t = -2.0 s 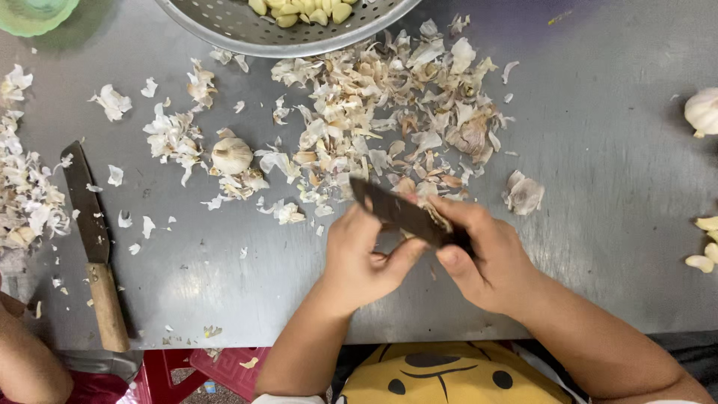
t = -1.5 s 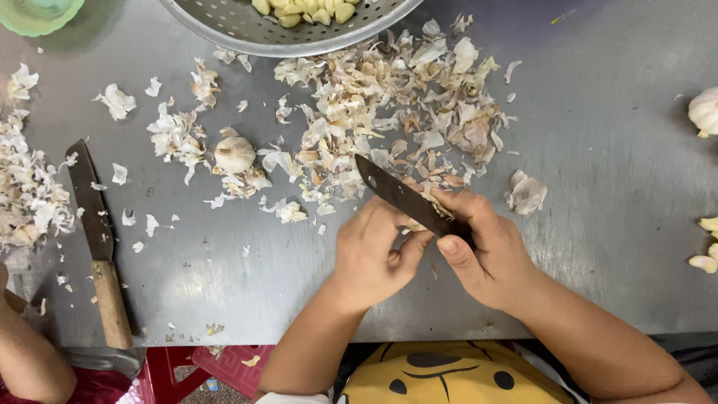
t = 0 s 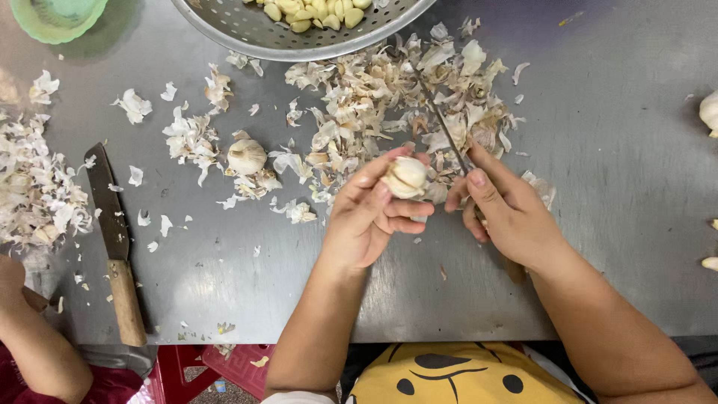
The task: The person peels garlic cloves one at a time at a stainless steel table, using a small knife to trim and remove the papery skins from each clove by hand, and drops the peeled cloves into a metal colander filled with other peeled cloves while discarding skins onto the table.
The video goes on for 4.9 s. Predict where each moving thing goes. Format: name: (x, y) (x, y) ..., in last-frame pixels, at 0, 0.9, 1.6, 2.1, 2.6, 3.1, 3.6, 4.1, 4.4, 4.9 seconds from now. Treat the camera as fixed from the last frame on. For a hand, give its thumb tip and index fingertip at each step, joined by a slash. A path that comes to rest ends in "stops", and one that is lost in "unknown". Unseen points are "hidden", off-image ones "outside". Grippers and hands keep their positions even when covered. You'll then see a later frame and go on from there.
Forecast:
knife with dark blade and wooden handle: (464, 171) (458, 188) (445, 209) (440, 210) (463, 216) (487, 180) (517, 166) (501, 171) (492, 175) (454, 201)
bunch of garlic cloves: (406, 177) (422, 195) (415, 177) (427, 192) (421, 204) (425, 205) (413, 202) (419, 214) (434, 201) (407, 191)
left hand: (377, 183)/(399, 150) (432, 203)/(417, 176) (404, 199)/(409, 156) (418, 216)/(416, 171) (430, 214)/(435, 188) (430, 214)/(434, 191) (418, 198)/(426, 185) (422, 210)/(433, 182) (437, 206)/(445, 184) (419, 197)/(411, 176)
right hand: (477, 175)/(466, 141) (474, 202)/(444, 175) (459, 232)/(437, 170) (446, 223)/(437, 164) (485, 204)/(444, 239) (452, 207)/(449, 185) (500, 204)/(475, 196) (468, 203)/(452, 186) (454, 209)/(451, 174) (471, 207)/(435, 174)

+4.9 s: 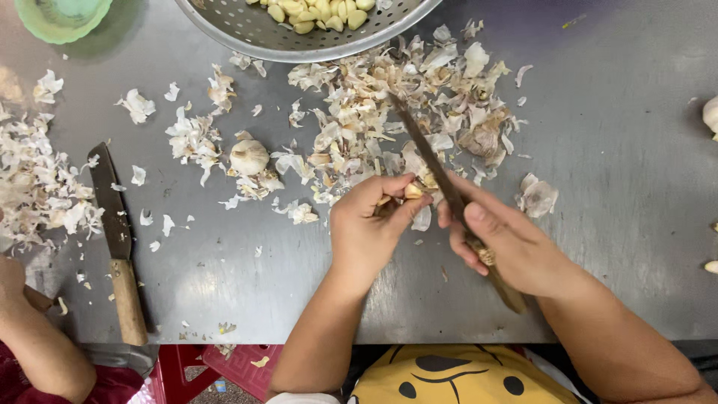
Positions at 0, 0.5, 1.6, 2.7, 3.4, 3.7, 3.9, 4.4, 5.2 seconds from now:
knife with dark blade and wooden handle: (455, 203) (452, 210) (482, 179) (467, 217) (447, 214) (463, 205) (456, 208) (457, 207) (458, 201)
bunch of garlic cloves: (408, 193) (414, 197) (392, 189) (423, 231) (426, 203) (430, 209) (420, 201) stops
left hand: (420, 198)/(413, 178) (424, 205)/(415, 182) (400, 193)/(394, 175) (423, 233)/(415, 224) (438, 216)/(417, 209) (430, 217)/(415, 209) (428, 213)/(418, 196) (427, 210)/(417, 197) (424, 208)/(423, 185)
right hand: (473, 209)/(436, 176) (470, 211)/(428, 199) (502, 186)/(473, 161) (504, 212)/(460, 257) (462, 228)/(435, 183) (486, 208)/(439, 216) (483, 225)/(438, 202) (482, 215)/(436, 216) (476, 211)/(441, 179)

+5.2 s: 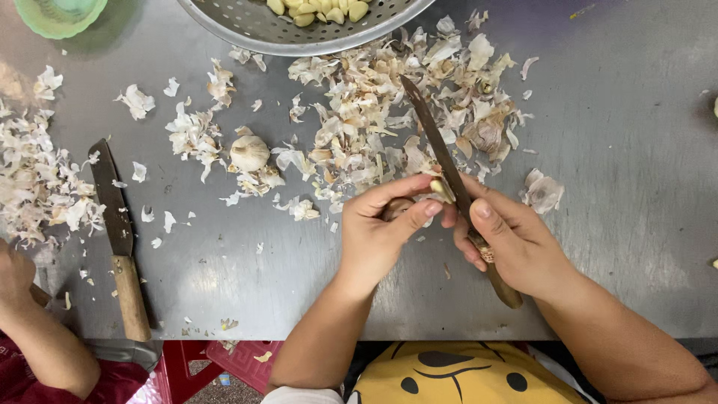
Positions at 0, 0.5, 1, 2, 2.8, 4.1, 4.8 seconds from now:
knife with dark blade and wooden handle: (461, 196) (494, 208) (446, 202) (452, 206) (446, 205) (469, 191) (456, 202)
bunch of garlic cloves: (427, 195) (415, 198) (410, 196) (418, 191) (419, 191) (407, 188) (412, 192)
left hand: (427, 204)/(426, 180) (410, 192)/(419, 171) (421, 197)/(422, 174) (418, 194)/(418, 182) (423, 200)/(419, 180) (411, 198)/(418, 154) (423, 197)/(418, 168)
right hand: (479, 207)/(444, 174) (484, 202)/(487, 132) (460, 220)/(438, 176) (475, 221)/(438, 184) (467, 227)/(438, 180) (490, 207)/(461, 158) (474, 218)/(443, 171)

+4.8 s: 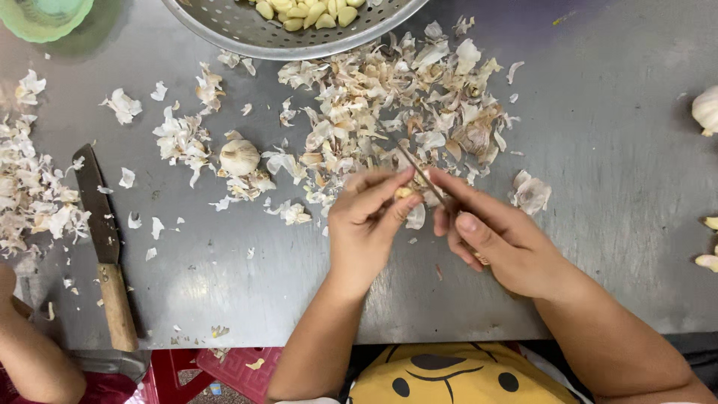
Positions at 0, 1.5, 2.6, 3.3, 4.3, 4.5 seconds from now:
knife with dark blade and wooden handle: (447, 204) (441, 203) (437, 211) (453, 209) (476, 186) (434, 214)
bunch of garlic cloves: (403, 194) (407, 200) (413, 200) (403, 199) (384, 187) (391, 206)
left hand: (414, 199)/(408, 171) (409, 210)/(406, 193) (409, 206)/(408, 187) (408, 204)/(404, 178) (388, 196)/(377, 166) (404, 203)/(404, 186)
right hand: (464, 219)/(433, 173) (455, 225)/(433, 177) (457, 228)/(421, 189) (476, 216)/(432, 203) (485, 192)/(461, 153) (449, 233)/(426, 183)

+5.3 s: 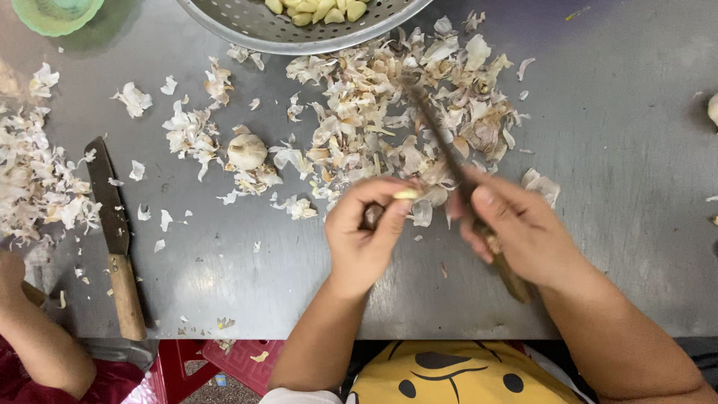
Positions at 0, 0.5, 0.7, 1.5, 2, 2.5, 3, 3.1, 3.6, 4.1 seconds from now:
knife with dark blade and wooden handle: (467, 191) (447, 204) (451, 205) (444, 203) (460, 190) (444, 204) (440, 205) (440, 207) (442, 208) (462, 199)
bunch of garlic cloves: (398, 199) (413, 194) (421, 205) (416, 197) (394, 199) (415, 184) (415, 186) (414, 189) (415, 190) (409, 189)
left hand: (407, 200)/(404, 185) (410, 200)/(408, 185) (411, 209)/(415, 192) (413, 198)/(412, 181) (389, 187)/(399, 178) (411, 192)/(408, 182) (411, 195)/(408, 187) (412, 196)/(407, 189) (417, 199)/(408, 183) (409, 196)/(406, 181)
right hand: (470, 193)/(444, 206) (467, 218)/(428, 197) (476, 211)/(431, 211) (456, 217)/(428, 183) (477, 187)/(445, 170) (455, 212)/(428, 176) (452, 217)/(425, 177) (451, 217)/(423, 181) (456, 225)/(426, 180) (482, 193)/(441, 180)

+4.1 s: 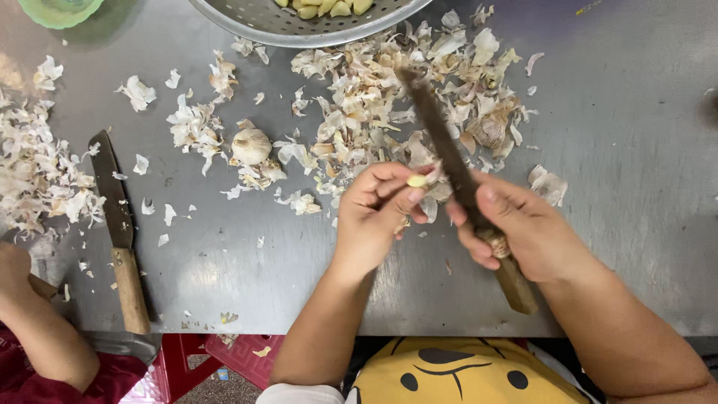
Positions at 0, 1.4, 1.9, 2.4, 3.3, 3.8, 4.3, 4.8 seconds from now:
knife with dark blade and wooden handle: (468, 195) (497, 176) (508, 173) (507, 171) (464, 202) (456, 202) stops
bunch of garlic cloves: (414, 185) (440, 205) (429, 212) (437, 201) (426, 191) (425, 188) (424, 187) (420, 184)
left hand: (414, 192)/(410, 178) (437, 218)/(440, 191) (449, 223)/(451, 204) (439, 211)/(445, 183) (423, 200)/(419, 179) (423, 196)/(418, 174) (419, 192)/(418, 174) (413, 188)/(416, 167)
right hand: (488, 190)/(447, 177) (457, 215)/(461, 192) (463, 211)/(458, 200) (458, 207)/(461, 183) (482, 207)/(437, 181) (478, 204)/(430, 190) (469, 213)/(431, 184) (469, 216)/(437, 173)

